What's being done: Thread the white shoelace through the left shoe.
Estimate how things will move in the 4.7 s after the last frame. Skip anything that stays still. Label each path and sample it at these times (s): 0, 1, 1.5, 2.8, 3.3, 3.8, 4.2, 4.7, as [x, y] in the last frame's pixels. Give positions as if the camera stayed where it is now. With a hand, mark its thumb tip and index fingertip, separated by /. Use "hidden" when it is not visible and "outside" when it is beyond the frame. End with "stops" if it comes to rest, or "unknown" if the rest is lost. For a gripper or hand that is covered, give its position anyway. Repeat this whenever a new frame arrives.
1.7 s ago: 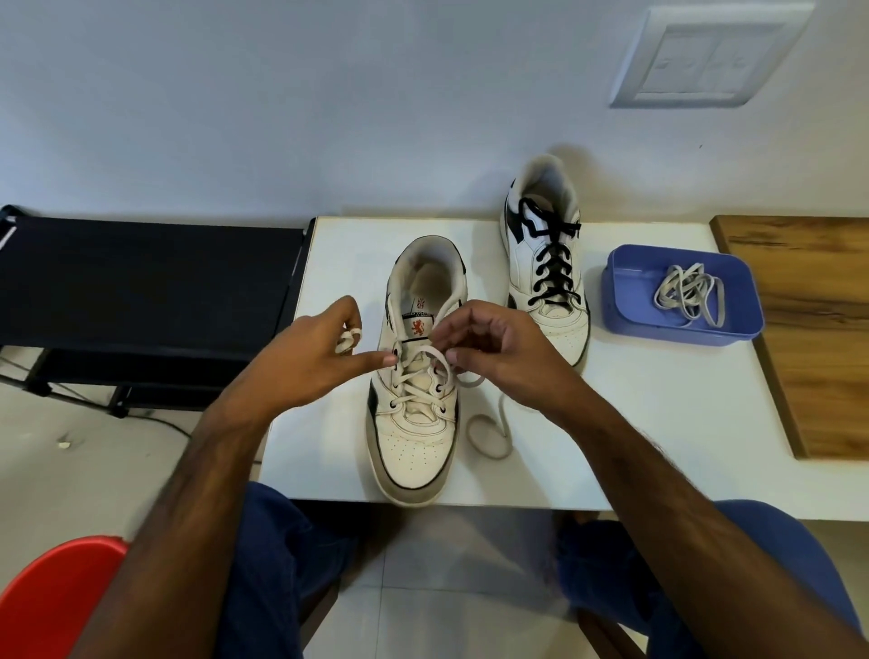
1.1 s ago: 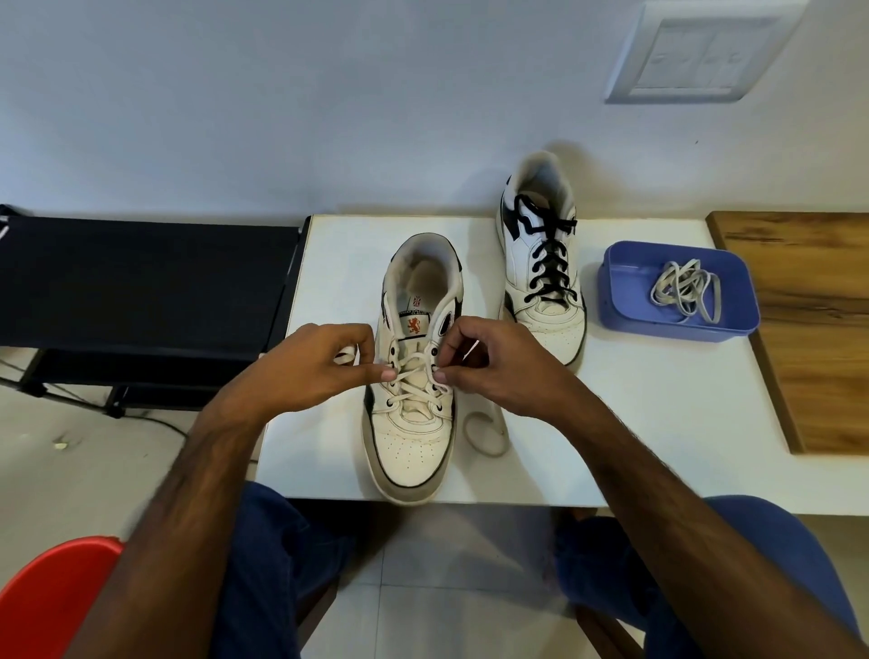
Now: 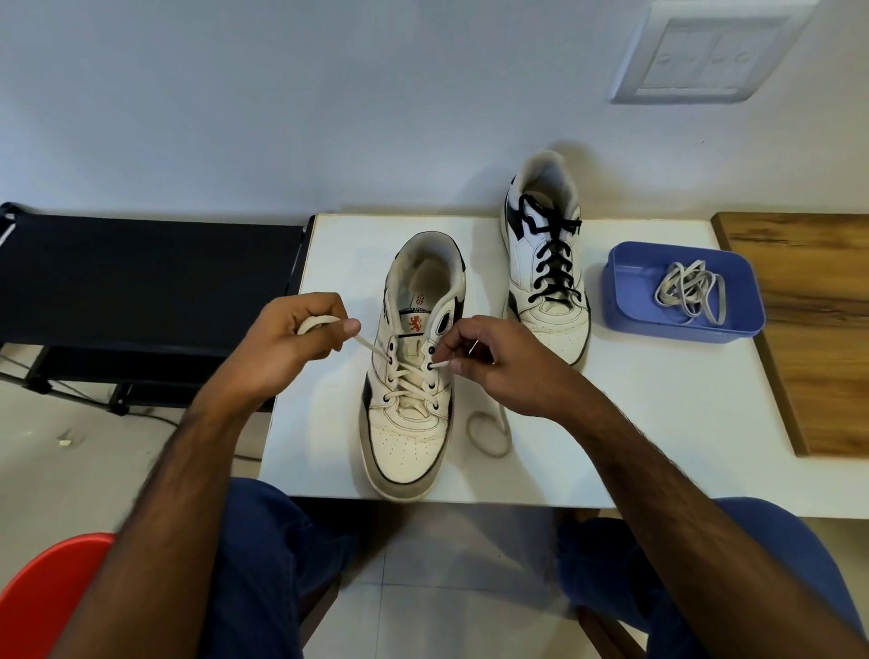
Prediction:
white shoelace: [411, 375] [431, 380] [421, 384] [437, 380] stops
white sneaker with white lace: [413, 370] [413, 370] [413, 370] [430, 377] stops
left hand: [366, 326]/[353, 347] [287, 283]/[306, 265] [224, 254]/[218, 229] [426, 356]/[428, 349] [436, 356]/[439, 350] stops
right hand: [451, 362]/[437, 359] [460, 339]/[443, 338] [438, 343]/[419, 342] [449, 361]/[466, 343] stops

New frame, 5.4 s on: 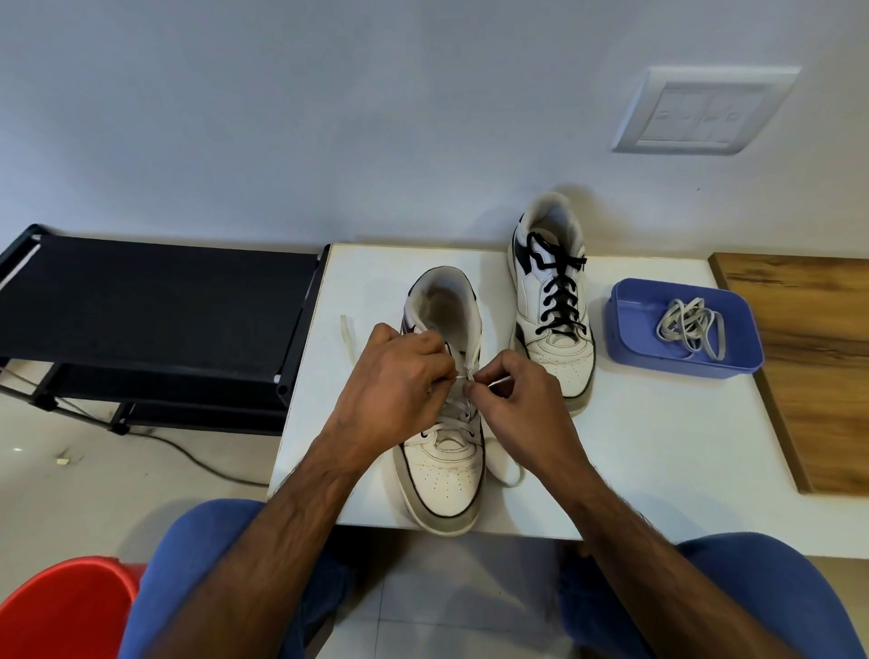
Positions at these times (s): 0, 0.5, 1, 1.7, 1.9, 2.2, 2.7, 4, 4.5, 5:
white shoelace: [455, 408] [455, 408] [452, 406] [463, 390] [460, 396] [451, 397] [455, 396] [461, 389] [491, 406] [447, 408]
left hand: [443, 382]/[445, 383] [448, 379]/[448, 381] [449, 354]/[452, 339] [402, 354]/[467, 343] [415, 350]/[467, 342] [411, 346]/[463, 340] [420, 344]/[465, 341] [417, 357]/[454, 362] [480, 411]/[478, 385] [431, 345]/[445, 330]
right hand: [467, 381]/[475, 383] [462, 381]/[473, 382] [477, 379]/[482, 377] [611, 295]/[624, 303] [532, 347]/[515, 340] [463, 383]/[470, 382] [471, 367]/[486, 358] [573, 293]/[573, 302] [558, 306]/[541, 280] [518, 431]/[518, 417]

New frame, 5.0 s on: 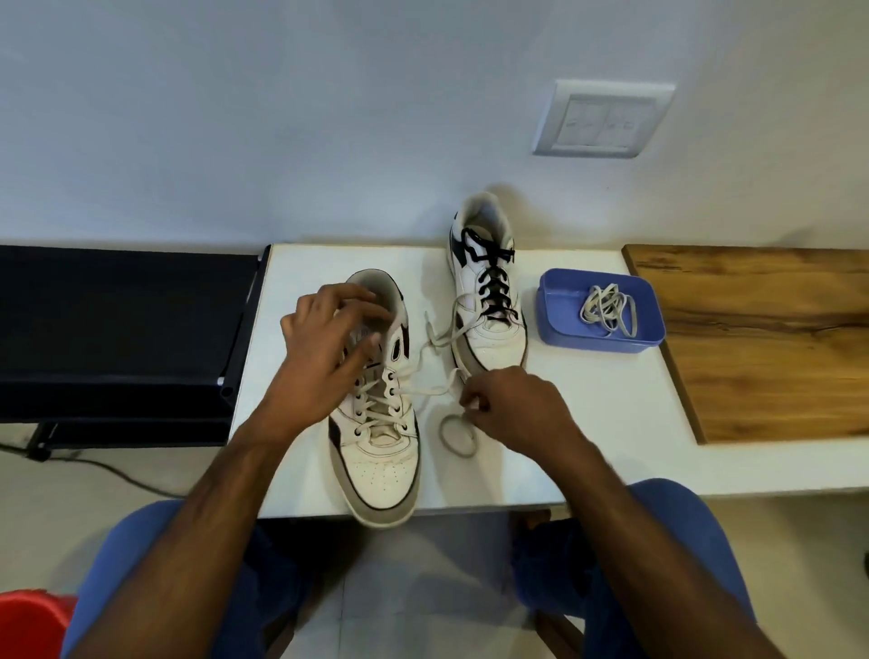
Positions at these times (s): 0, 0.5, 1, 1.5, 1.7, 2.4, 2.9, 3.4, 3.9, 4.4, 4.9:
white shoelace: [394, 394] [389, 396] [383, 400] [376, 402] [370, 407] [359, 409] [366, 407] [367, 399] [375, 401] [368, 394] [368, 398]
white sneaker with white lace: [376, 401] [371, 401] [370, 404] stops
left hand: [374, 334]/[387, 318] [365, 330]/[350, 304] [366, 352]/[354, 328] [348, 356]/[351, 327] [338, 357]/[349, 326] [339, 356]/[346, 318] [353, 386]/[340, 399] [243, 296]/[240, 343] [354, 377]/[344, 395] [328, 369]/[311, 376] [244, 314]/[253, 331]
right hand: [461, 409]/[460, 398] [452, 407]/[459, 399] [448, 374]/[424, 375] [393, 369]/[378, 365] [368, 369]/[360, 369] [354, 375]/[347, 365] [373, 395]/[360, 354] [401, 382]/[388, 341] [409, 371]/[405, 369] [391, 374]/[372, 347] [399, 376]/[368, 348]

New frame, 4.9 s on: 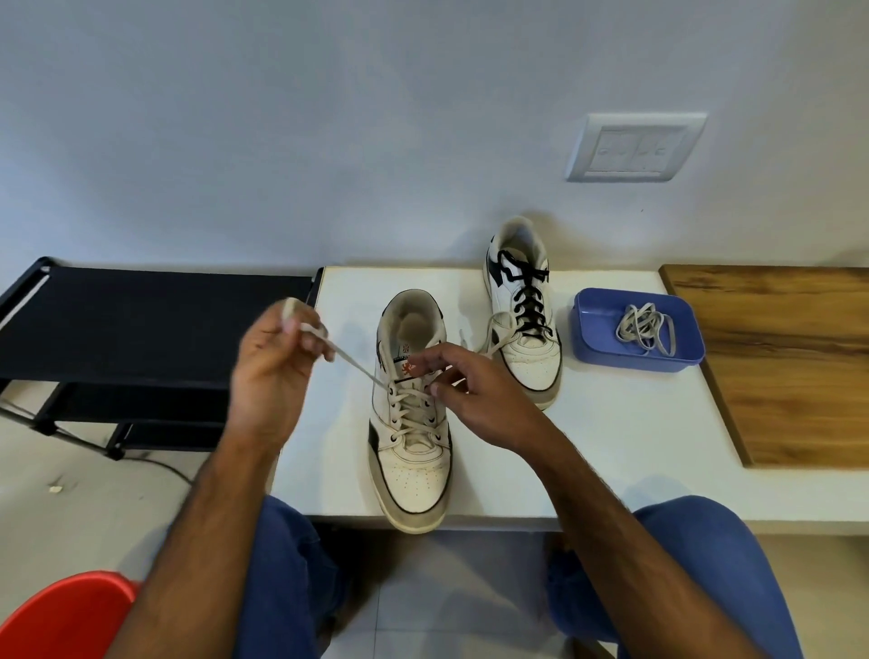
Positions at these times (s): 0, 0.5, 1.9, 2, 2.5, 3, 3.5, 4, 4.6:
left hand: [312, 324]/[317, 340] [391, 390]/[376, 393] [232, 319]/[206, 298] [190, 328]/[168, 316] [357, 339]/[365, 317] [402, 377]/[405, 327] [359, 355]/[363, 334] [418, 356]/[420, 351] [412, 364]/[416, 354]
right hand: [440, 386]/[412, 359] [442, 389]/[434, 375] [457, 366]/[460, 342] [449, 373]/[448, 347] [410, 384]/[393, 365] [431, 351]/[431, 356] [457, 350]/[437, 339] [430, 347]/[432, 349] [442, 349]/[450, 337]

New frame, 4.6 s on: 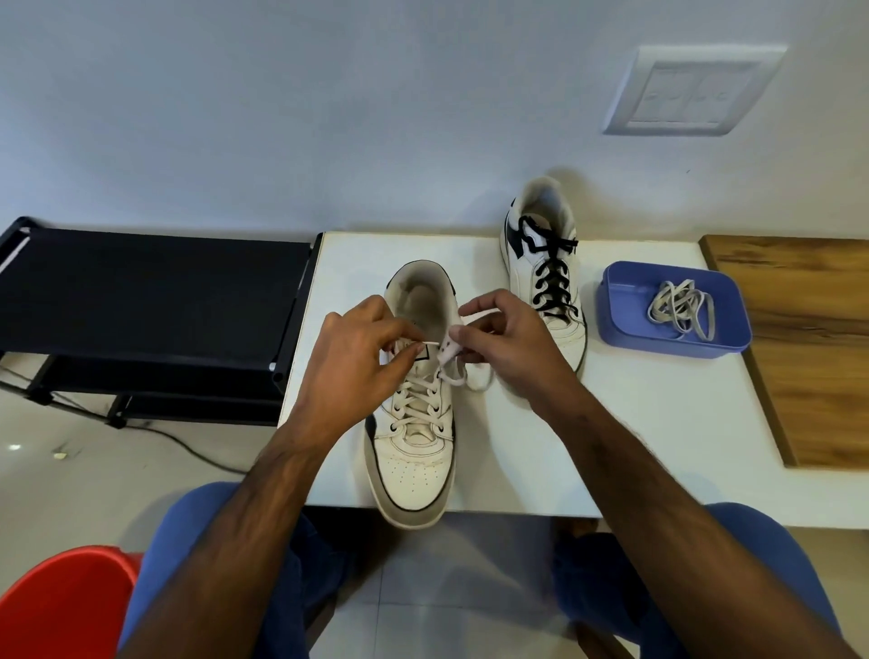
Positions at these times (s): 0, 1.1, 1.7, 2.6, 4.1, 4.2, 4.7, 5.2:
left hand: [418, 346]/[423, 336] [427, 354]/[432, 346] [440, 364]/[451, 319] [436, 367]/[444, 322] [436, 369]/[440, 317] [435, 370]/[439, 320] [412, 326]/[439, 315] [411, 324]/[447, 310]
right hand: [453, 330]/[462, 316] [449, 367]/[459, 349] [473, 361]/[479, 357] [510, 306]/[518, 313] [458, 348]/[458, 359] [489, 328]/[495, 340] [435, 357]/[451, 346] [470, 354]/[471, 354]

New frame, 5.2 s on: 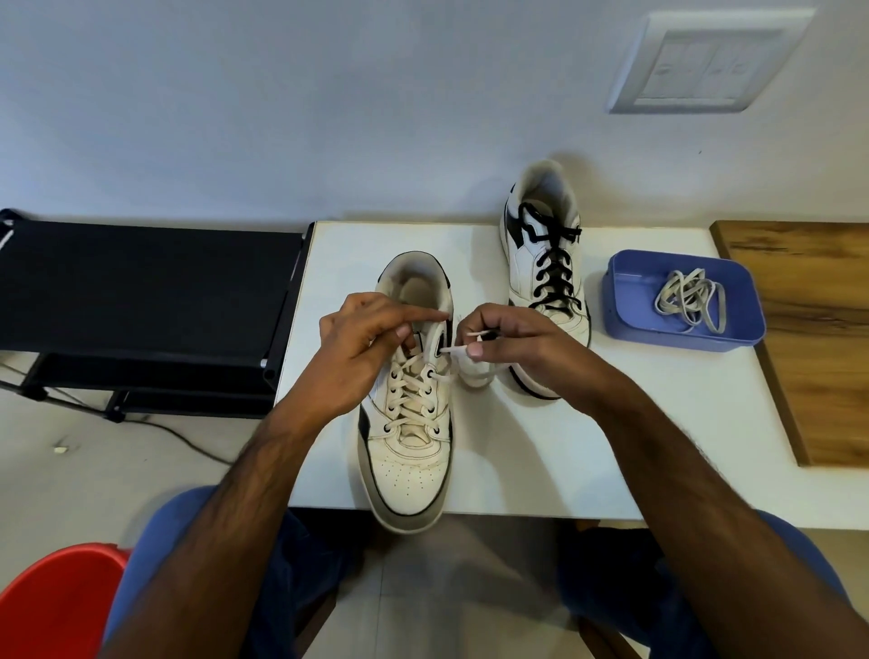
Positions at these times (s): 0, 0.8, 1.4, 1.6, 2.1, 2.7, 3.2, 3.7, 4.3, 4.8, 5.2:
white shoelace: [414, 383] [435, 369] [425, 403] [425, 376] [453, 357] [423, 387] [435, 371] [423, 379] [411, 389] [421, 402] [421, 398]
left hand: [403, 321]/[441, 305] [415, 363]/[439, 316] [464, 367]/[446, 360] [442, 341]/[424, 351] [437, 339]/[428, 370] [437, 340]/[426, 330] [433, 381]/[421, 378] [399, 321]/[387, 318] [376, 327]/[388, 319] [392, 331]/[404, 321] [399, 371]/[386, 337]
right hand: [465, 353]/[467, 353] [496, 304]/[495, 295] [465, 333]/[448, 342] [468, 320]/[481, 354] [562, 240]/[571, 267] [445, 312]/[450, 349] [547, 242]/[550, 278] [462, 315]/[439, 296] [413, 343]/[411, 334] [415, 343]/[418, 336] [414, 342]/[403, 340]

